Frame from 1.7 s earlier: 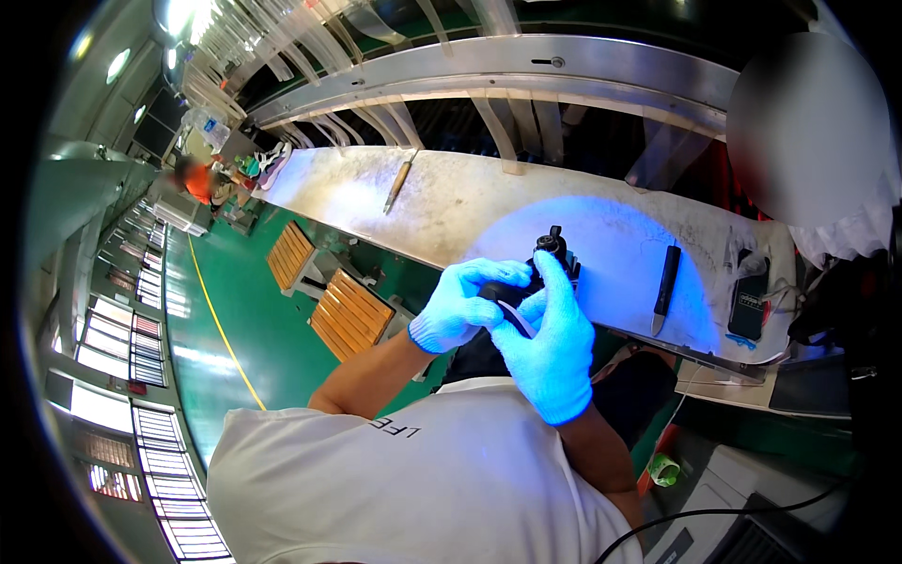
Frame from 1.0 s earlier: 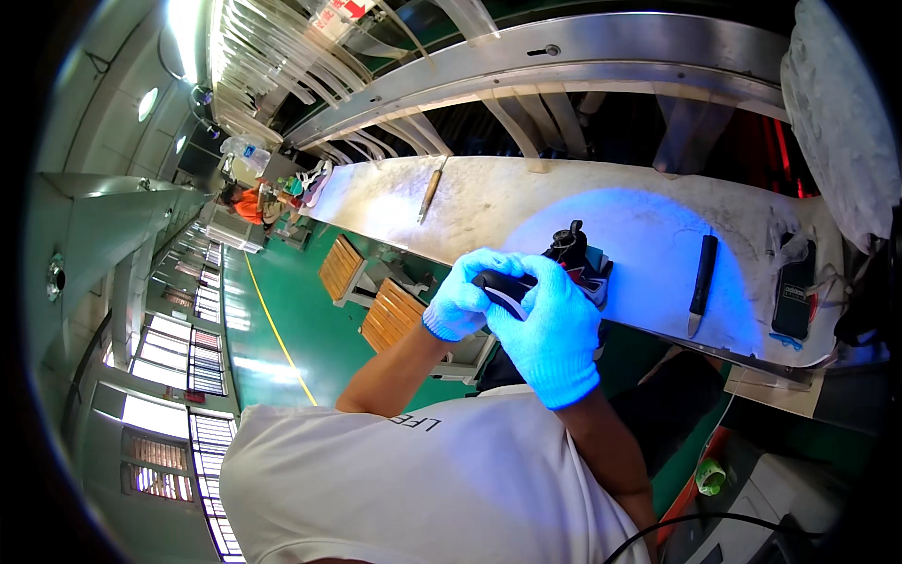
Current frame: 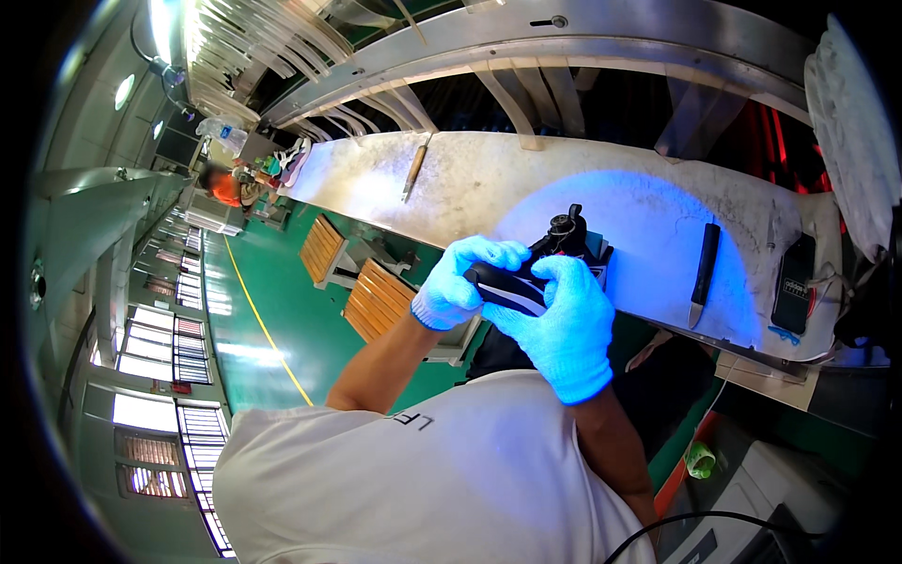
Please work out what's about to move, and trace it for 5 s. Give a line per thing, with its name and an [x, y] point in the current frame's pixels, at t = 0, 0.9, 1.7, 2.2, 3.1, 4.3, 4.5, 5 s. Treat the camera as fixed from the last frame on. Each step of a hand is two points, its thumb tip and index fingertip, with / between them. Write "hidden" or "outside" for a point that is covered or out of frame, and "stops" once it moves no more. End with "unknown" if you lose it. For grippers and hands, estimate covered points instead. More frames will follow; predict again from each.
black and red sneaker with white sole: [538, 268] [544, 269] [561, 275] [547, 255] [554, 254] [582, 265] [575, 294] [606, 307]
left hand: [472, 303]/[498, 259] [506, 298]/[522, 264] [526, 310]/[532, 273] [519, 288]/[520, 251] [515, 282]/[522, 248] [553, 279]/[567, 235] [556, 334]/[552, 282] [599, 366]/[575, 324]
right hand: [491, 304]/[539, 268] [489, 303]/[534, 265] [521, 316]/[578, 274] [510, 291]/[558, 253] [519, 294]/[570, 253] [573, 311]/[624, 260] [571, 335]/[626, 276] [595, 368]/[660, 296]

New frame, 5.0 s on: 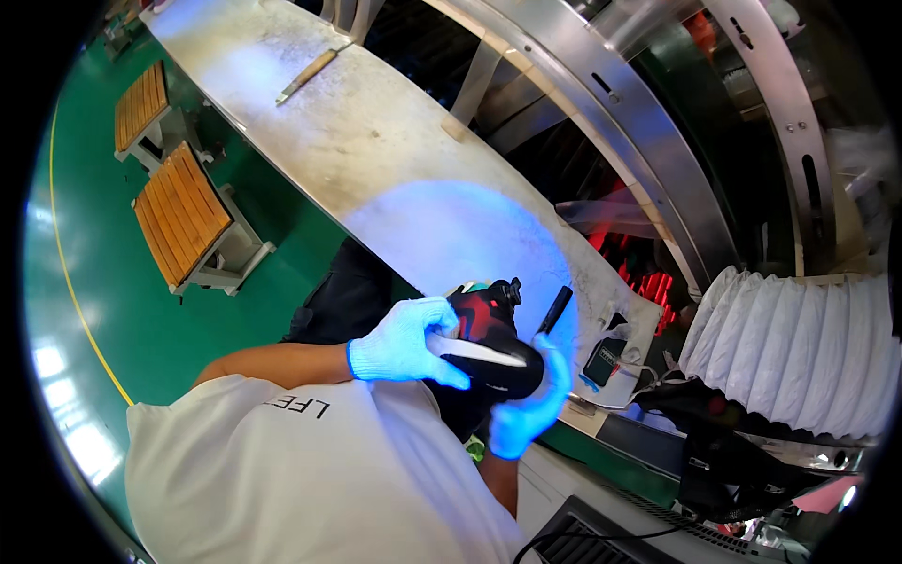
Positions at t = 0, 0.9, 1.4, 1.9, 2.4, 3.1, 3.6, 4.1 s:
black and red sneaker with white sole: [482, 336] [444, 312] [454, 320] [463, 324] [482, 339] [484, 364] stops
left hand: [461, 383]/[442, 337] [430, 383]/[422, 355] [438, 385]/[444, 368] [434, 416]/[445, 402] [466, 431]/[465, 412] [470, 427]/[478, 377] [473, 431]/[503, 403] [468, 425]/[502, 405]
right hand: [471, 392]/[533, 344] [399, 386]/[465, 324] [425, 424]/[479, 333] [445, 398]/[488, 337] [465, 421]/[504, 367] [462, 423]/[508, 394] [481, 428]/[508, 409] [480, 429]/[500, 410]

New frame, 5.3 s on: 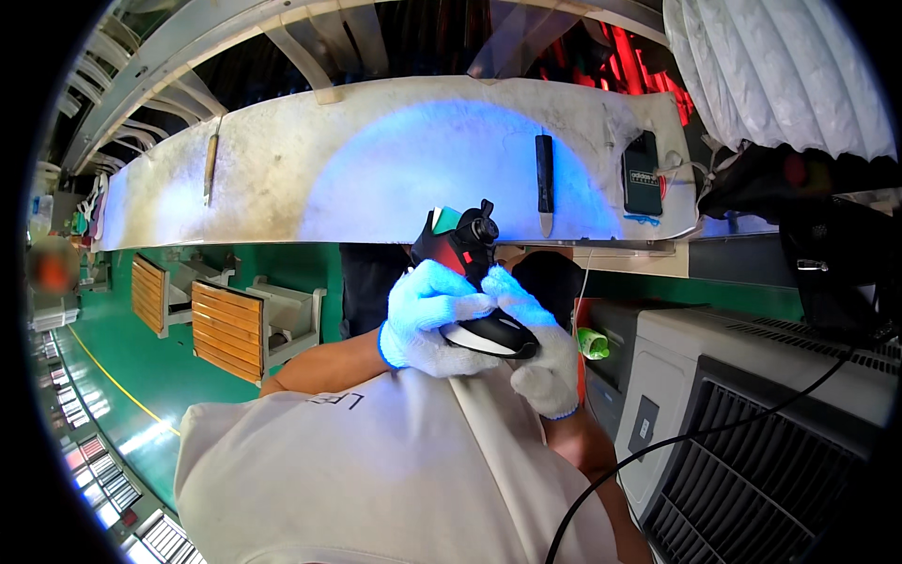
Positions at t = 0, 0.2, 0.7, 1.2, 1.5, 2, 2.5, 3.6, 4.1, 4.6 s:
black and red sneaker with white sole: [468, 282] [466, 285] [459, 286] [402, 291] [399, 291] [437, 266] [438, 262] [427, 223] stops
left hand: [497, 348]/[489, 306] [500, 350]/[491, 311] [496, 345]/[483, 325] [406, 338]/[384, 288] [412, 343]/[390, 289] [491, 345]/[478, 296] [454, 328]/[423, 276] [475, 257]/[470, 215] [476, 274]/[465, 224] [440, 264]/[428, 225]
right hand: [511, 373]/[501, 295] [508, 360]/[498, 311] [504, 356]/[489, 307] [477, 322]/[428, 248] [417, 381]/[406, 267] [474, 341]/[471, 283] [431, 341]/[465, 259] [484, 275]/[494, 241] [470, 254]/[473, 218] [467, 250]/[473, 212]

